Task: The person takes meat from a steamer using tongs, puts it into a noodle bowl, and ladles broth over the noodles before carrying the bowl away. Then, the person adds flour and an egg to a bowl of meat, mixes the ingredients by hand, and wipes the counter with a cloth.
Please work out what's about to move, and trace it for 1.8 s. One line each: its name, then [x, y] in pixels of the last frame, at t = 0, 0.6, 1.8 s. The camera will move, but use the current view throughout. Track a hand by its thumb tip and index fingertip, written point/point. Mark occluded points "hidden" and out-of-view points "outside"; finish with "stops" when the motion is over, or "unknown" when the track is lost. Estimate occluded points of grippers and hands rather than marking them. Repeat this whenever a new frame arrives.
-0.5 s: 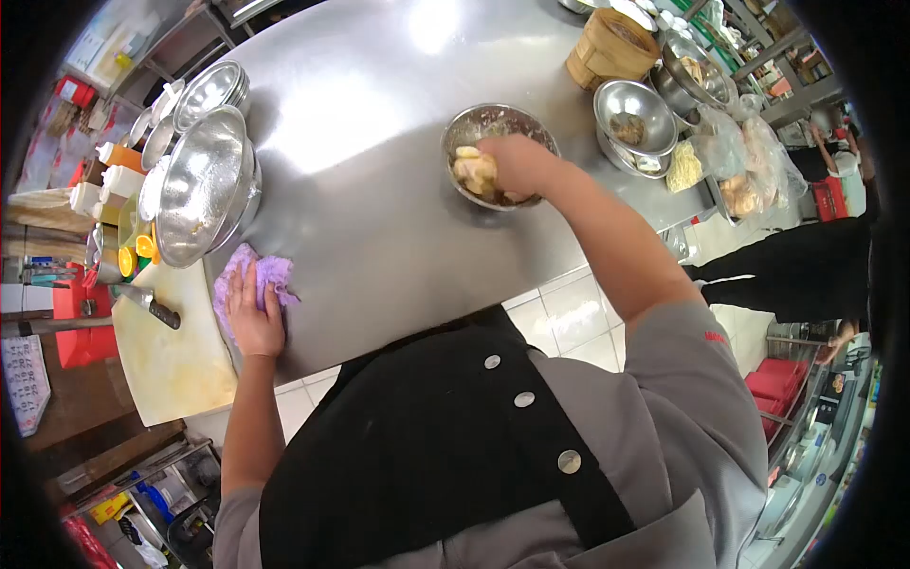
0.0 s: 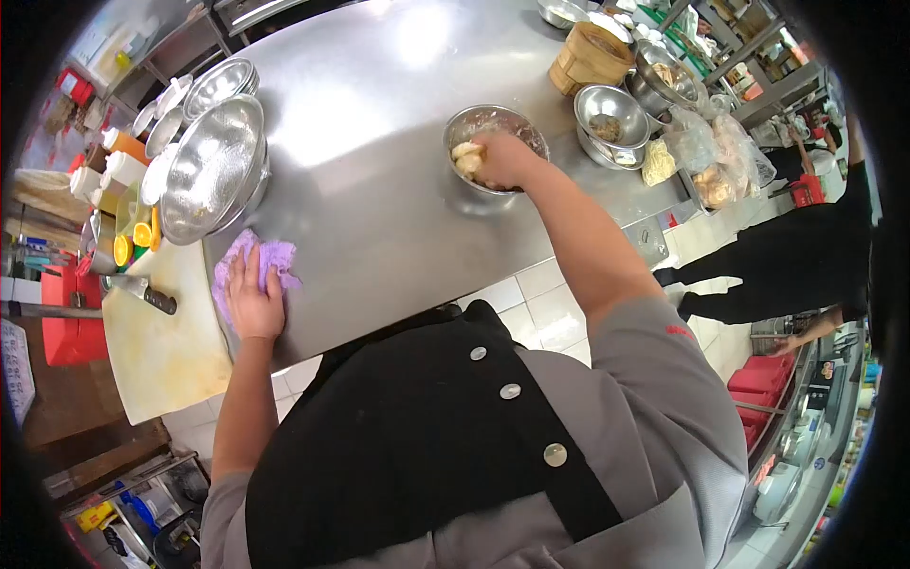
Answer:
purple cloth: [256, 270] [252, 276] [512, 223]
steel mixing bowl of meat: [495, 148] [498, 150] [527, 134]
left hand: [270, 271]/[256, 246] [269, 272]/[253, 247] [552, 225]/[533, 190]
right hand: [483, 169]/[475, 148] [501, 143]/[496, 129] [534, 159]/[509, 141]

